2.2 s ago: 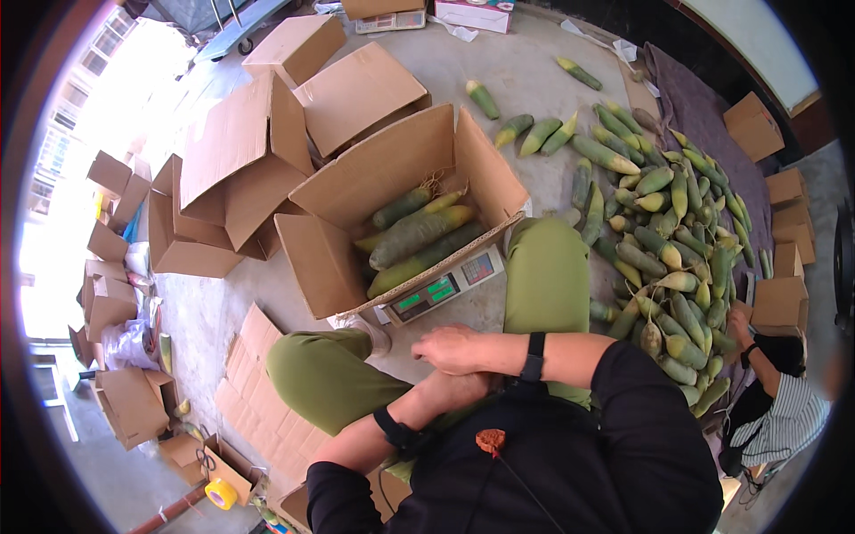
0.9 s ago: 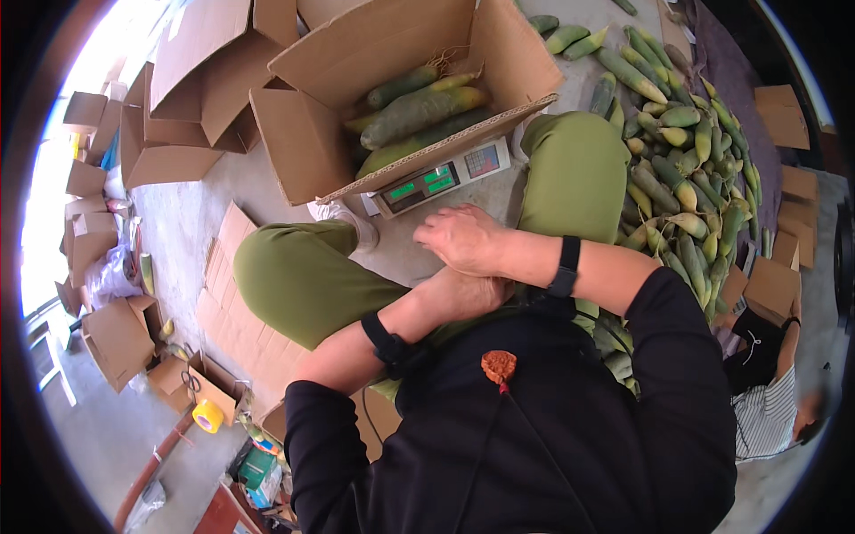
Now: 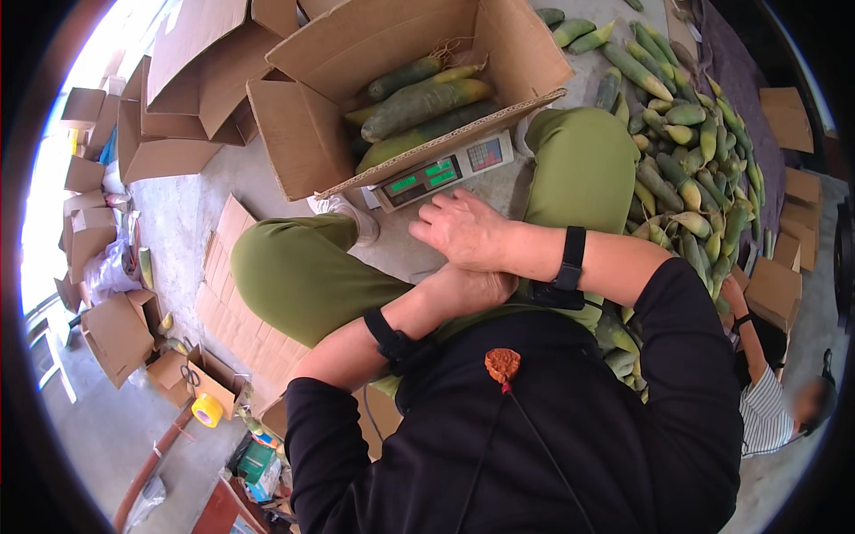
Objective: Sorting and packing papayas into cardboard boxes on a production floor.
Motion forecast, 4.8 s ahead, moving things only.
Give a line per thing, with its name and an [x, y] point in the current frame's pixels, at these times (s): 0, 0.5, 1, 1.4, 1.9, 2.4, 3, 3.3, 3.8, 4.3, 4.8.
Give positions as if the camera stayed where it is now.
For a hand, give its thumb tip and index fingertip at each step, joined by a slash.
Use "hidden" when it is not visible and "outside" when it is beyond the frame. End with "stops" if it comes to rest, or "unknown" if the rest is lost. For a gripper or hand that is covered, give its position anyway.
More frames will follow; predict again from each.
left hand: [498, 272]/[528, 250] [488, 256]/[513, 235] [508, 261]/[517, 241] [510, 257]/[516, 217] [510, 274]/[527, 238] [494, 266]/[512, 242] [495, 251]/[511, 230] [477, 222]/[486, 202] [462, 222]/[470, 203] [473, 228]/[480, 210] [483, 220]/[490, 206]
right hand: [432, 241]/[424, 233] [428, 245]/[419, 237] [444, 198]/[429, 188] [394, 253]/[383, 243] [408, 249]/[402, 242] [418, 244]/[409, 233] [452, 200]/[447, 189] [643, 118]/[641, 103] [613, 229]/[615, 226] [612, 279]/[614, 267] [673, 246]/[690, 228]

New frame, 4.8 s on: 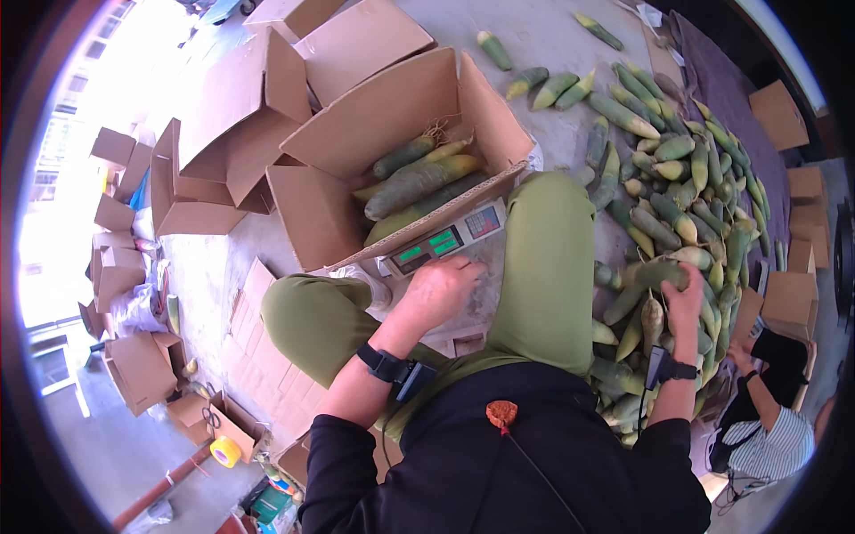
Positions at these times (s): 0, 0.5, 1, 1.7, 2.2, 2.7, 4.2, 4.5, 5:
long green papaya with yellow tip: [660, 276] [573, 93] [418, 150] [410, 142] stops
dark green and yellow papaya: [696, 331] [696, 331] [696, 331] [696, 331] [705, 338] [658, 250] [367, 176] stops
left hand: [472, 284]/[478, 271] [403, 217]/[383, 164] [391, 199]/[373, 147] [370, 192]/[372, 171] [389, 199]/[389, 181] [375, 192]/[372, 175] [383, 207]/[382, 187] [390, 210]/[394, 204] [391, 210]/[396, 206]
right hand: [668, 285]/[683, 264] [656, 131]/[666, 93] [522, 140]/[529, 102] [619, 270]/[618, 266] [664, 312]/[662, 312] [680, 236]/[674, 230] [624, 269]/[627, 264] [630, 268]/[642, 256] [629, 276]/[628, 277]

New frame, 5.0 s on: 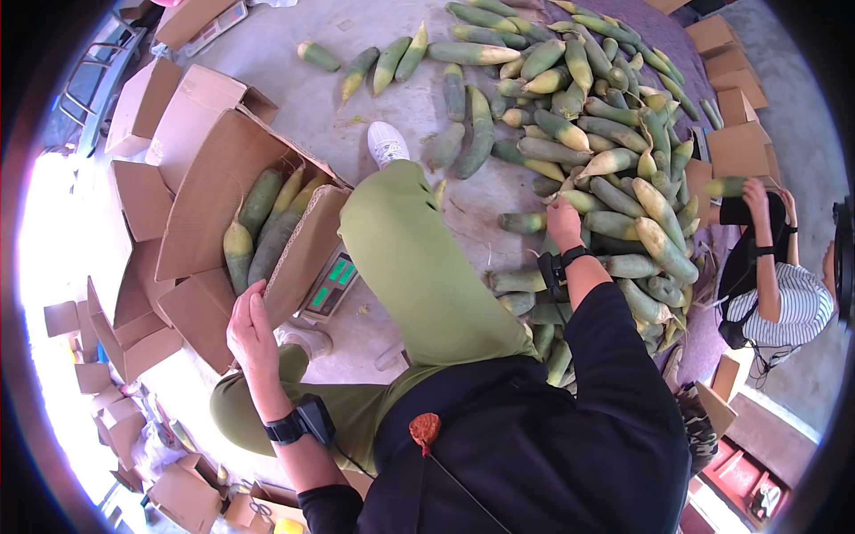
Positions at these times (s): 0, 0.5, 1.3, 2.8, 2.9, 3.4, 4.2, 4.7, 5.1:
yellowish green papaya: [613, 226] [619, 227] [522, 116] [283, 256] [283, 256] [283, 256] [283, 256] [283, 256] hidden
left hand: [251, 295]/[259, 284] [252, 296]/[259, 286] [265, 289]/[263, 279] [385, 298]/[388, 270] [385, 299]/[388, 274] [382, 313]/[390, 285] [394, 341]/[399, 316] [401, 348]/[404, 323] [400, 367]/[401, 344]
right hand: [550, 209]/[551, 210] [594, 216]/[593, 213] [579, 110]/[596, 83] [321, 344]/[308, 325] [319, 344]/[305, 326] [322, 342]/[308, 324] [338, 367]/[322, 353] [338, 372]/[318, 354] [351, 378]/[326, 369]

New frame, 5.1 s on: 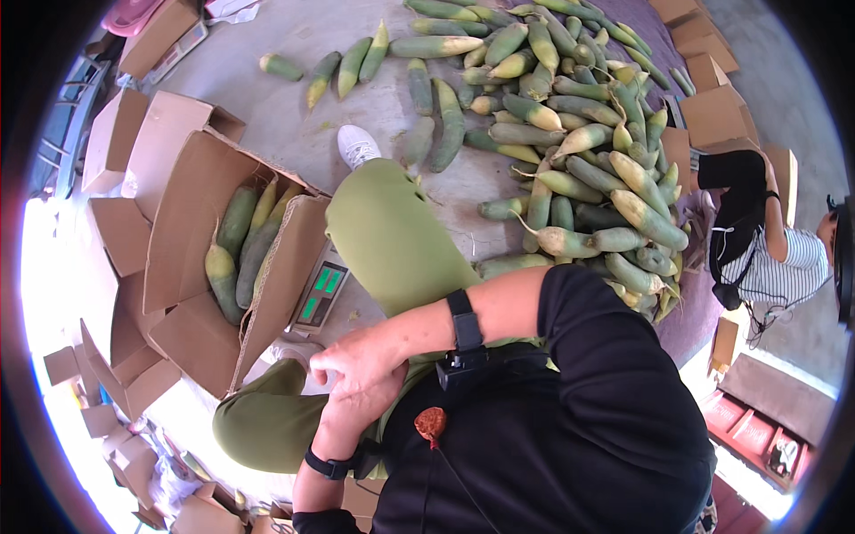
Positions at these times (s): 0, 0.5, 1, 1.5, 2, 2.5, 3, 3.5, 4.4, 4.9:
thick pale green papaya: [619, 240] [619, 240] [619, 240] [619, 240] [619, 240] [619, 240] [619, 240] [619, 240] [618, 237] [515, 101]
left hand: [396, 369]/[394, 346] [410, 387]/[423, 357] [403, 375]/[415, 349] [411, 375]/[415, 346] [415, 368]/[411, 343] [397, 377]/[408, 354] [387, 373]/[395, 351] [351, 350]/[344, 327] [342, 340]/[336, 326] [255, 337]/[244, 316]
right hand: [348, 386]/[323, 380] [354, 411]/[327, 396] [348, 412]/[328, 386] [350, 406]/[326, 390] [344, 399]/[322, 384] [341, 394]/[317, 385] [332, 393]/[314, 384] [412, 209]/[399, 200] [616, 249]/[611, 228] [573, 103]/[593, 64]

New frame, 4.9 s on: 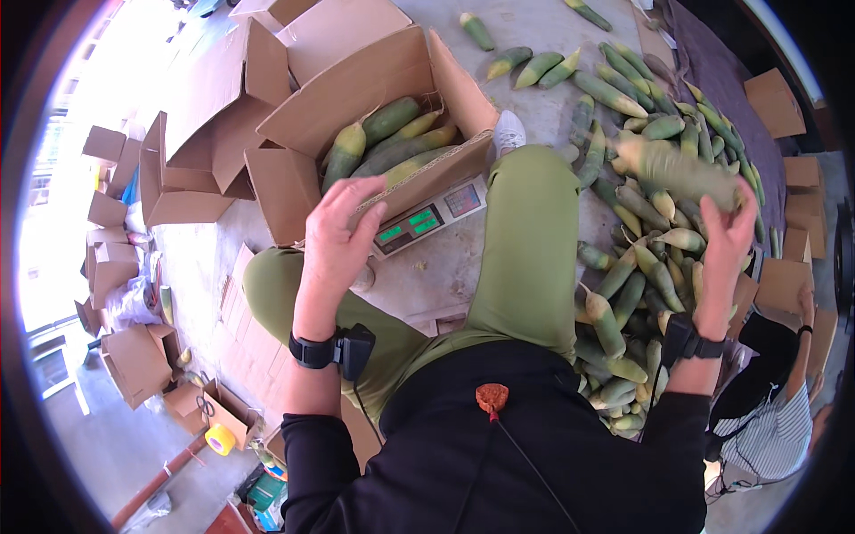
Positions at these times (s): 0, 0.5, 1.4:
thick pale green papaya: [677, 171] [420, 125] [418, 124]
left hand: [379, 208]/[385, 185] [361, 184]/[338, 119] [361, 170]/[358, 147]
right hand: [707, 198]/[731, 179] [473, 89]/[481, 59] [632, 273]/[644, 270]

